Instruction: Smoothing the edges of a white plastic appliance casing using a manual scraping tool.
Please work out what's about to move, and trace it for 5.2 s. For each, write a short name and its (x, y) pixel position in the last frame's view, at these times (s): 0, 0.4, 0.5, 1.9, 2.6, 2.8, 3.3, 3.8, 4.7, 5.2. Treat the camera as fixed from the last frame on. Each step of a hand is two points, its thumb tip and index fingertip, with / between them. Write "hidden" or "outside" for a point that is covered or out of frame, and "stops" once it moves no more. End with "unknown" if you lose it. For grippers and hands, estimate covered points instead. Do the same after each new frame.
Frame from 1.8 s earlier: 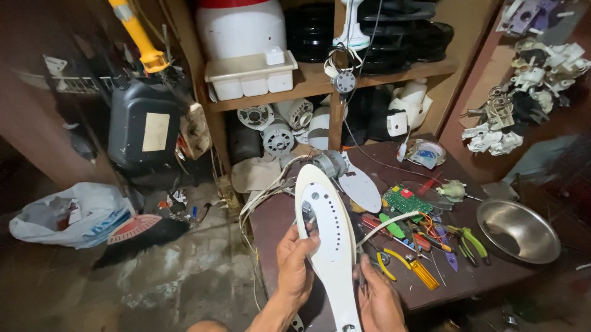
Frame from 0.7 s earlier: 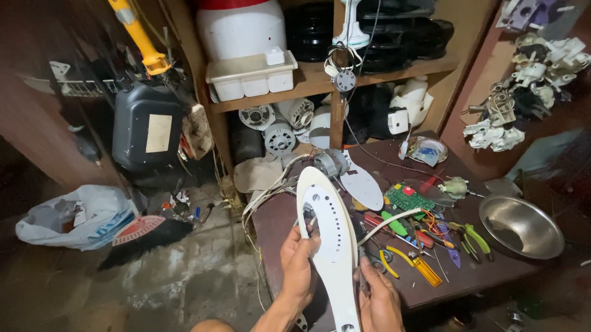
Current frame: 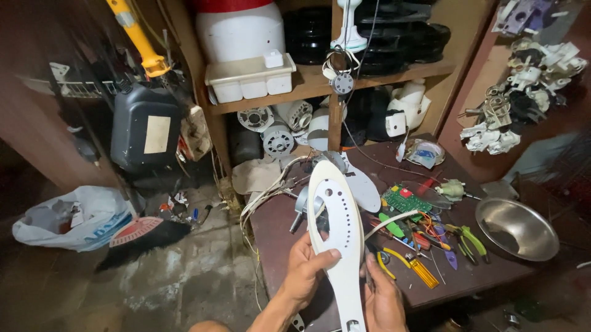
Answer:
white plastic appliance casing: (337, 239) (323, 232) (323, 232) (335, 237) (330, 239) (331, 241) stops
flat metal scraper blade: (368, 267) (376, 249) (376, 247) (344, 249) (345, 252) (345, 251) (343, 252) (343, 254) stops
left hand: (337, 253)/(327, 240) (324, 243)/(315, 219) (325, 243)/(316, 220) (344, 254)/(328, 233) (345, 252)/(322, 243) (346, 252)/(323, 246) (346, 253)/(325, 248) (353, 252)/(326, 238) (351, 251)/(326, 238) (347, 251)/(327, 239)
right hand: (371, 253)/(360, 269) (375, 251)/(362, 261) (374, 251)/(361, 257) (349, 263)/(347, 255) (347, 267)/(349, 267) (348, 269)/(351, 271) (352, 271)/(351, 269) (353, 270)/(358, 273) (357, 271)/(356, 271) (354, 269)/(353, 272)

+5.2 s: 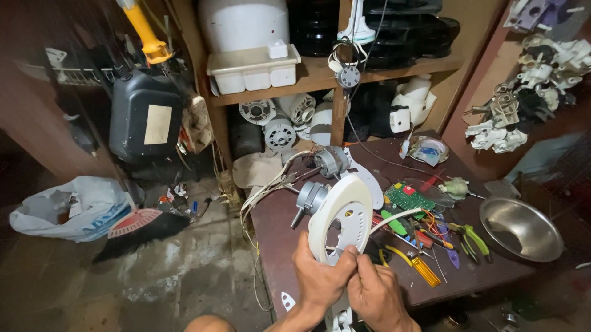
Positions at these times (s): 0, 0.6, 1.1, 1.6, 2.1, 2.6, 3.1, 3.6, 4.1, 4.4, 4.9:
right hand: (358, 267)/(356, 269) (350, 268)/(343, 263) (356, 270)/(355, 273) (360, 267)/(356, 269) (354, 265)/(351, 258) (357, 265)/(352, 257) (357, 263)/(355, 261) (355, 266)/(354, 258) (356, 268)/(357, 263) (355, 268)/(357, 262) (357, 269)/(358, 266)

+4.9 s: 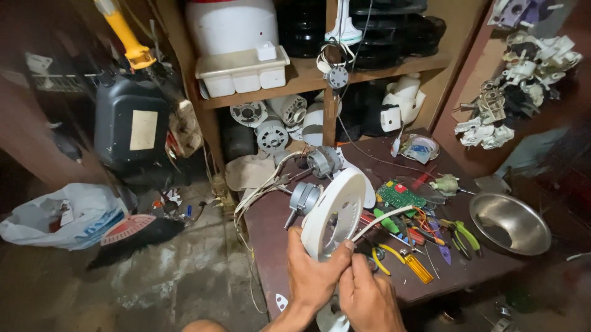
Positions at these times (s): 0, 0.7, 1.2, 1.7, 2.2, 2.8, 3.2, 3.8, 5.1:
white plastic appliance casing: (331, 232) (331, 231) (333, 233) (334, 232) (336, 233) (335, 234) (337, 234) (344, 236) (331, 238)
left hand: (348, 245)/(319, 237) (345, 241)/(321, 239) (349, 244)/(320, 238) (350, 241)/(323, 243) (351, 242)/(322, 249) (353, 246)/(318, 245) (351, 244)/(319, 248) (357, 246)/(326, 251) (354, 249)/(323, 245)
right hand: (350, 269)/(350, 266) (353, 265)/(350, 261) (353, 267)/(352, 265) (355, 263)/(353, 260) (356, 266)/(353, 259) (359, 267)/(353, 262) (362, 266)/(355, 263) (358, 270)/(356, 262) (353, 267)/(353, 262)

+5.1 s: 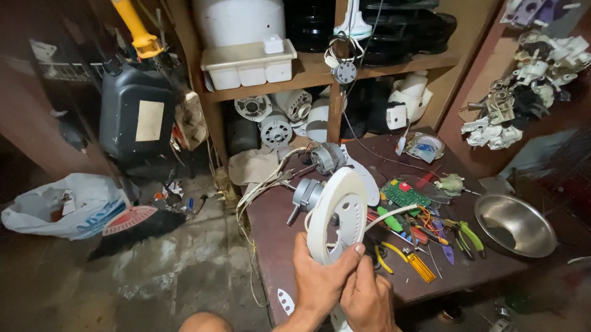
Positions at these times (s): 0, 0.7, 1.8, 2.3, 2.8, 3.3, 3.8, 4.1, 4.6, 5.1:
white plastic appliance casing: (335, 235) (334, 235) (336, 238) (333, 241) (342, 249) (344, 252) (346, 257) (349, 260) (349, 263) (351, 264)
flat metal scraper blade: hidden hidden hidden (357, 252) (346, 269) (349, 272) (350, 273) (352, 274) (356, 277) (358, 278)
left hand: (358, 247)/(327, 242) (352, 246)/(330, 237) (352, 243)/(329, 227) (336, 250)/(331, 234) (352, 275)/(343, 252) (353, 277)/(345, 260) (354, 276)/(345, 259) (357, 276)/(345, 266) (358, 280)/(346, 266) (359, 281)/(346, 262)
right hand: (356, 265)/(356, 260) (354, 268)/(352, 269) (354, 261)/(354, 265) (363, 262)/(357, 261) (353, 276)/(354, 296) (356, 275)/(366, 299) (359, 275)/(355, 294) (359, 277)/(356, 296) (360, 281)/(365, 303) (364, 281)/(360, 297)

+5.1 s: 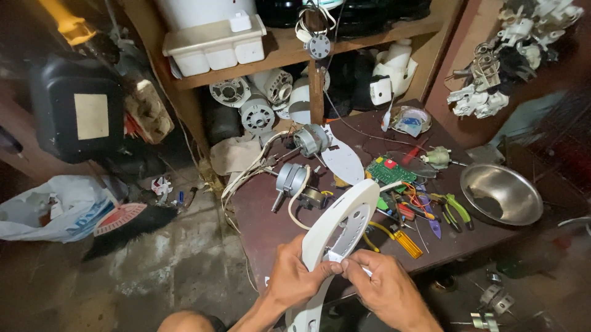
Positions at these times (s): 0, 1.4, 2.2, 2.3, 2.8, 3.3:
white plastic appliance casing: (332, 247) (330, 249) (331, 248) (328, 247) (326, 246) (320, 242)
left hand: (341, 263)/(328, 245) (340, 267)/(323, 244) (338, 262)/(320, 248) (338, 262)/(319, 243) (338, 261)/(316, 244) (333, 255)/(308, 246)
right hand: (346, 263)/(343, 279) (344, 262)/(345, 282) (347, 260)/(349, 280) (345, 259)/(351, 282) (343, 259)/(339, 269) (341, 254)/(340, 258)

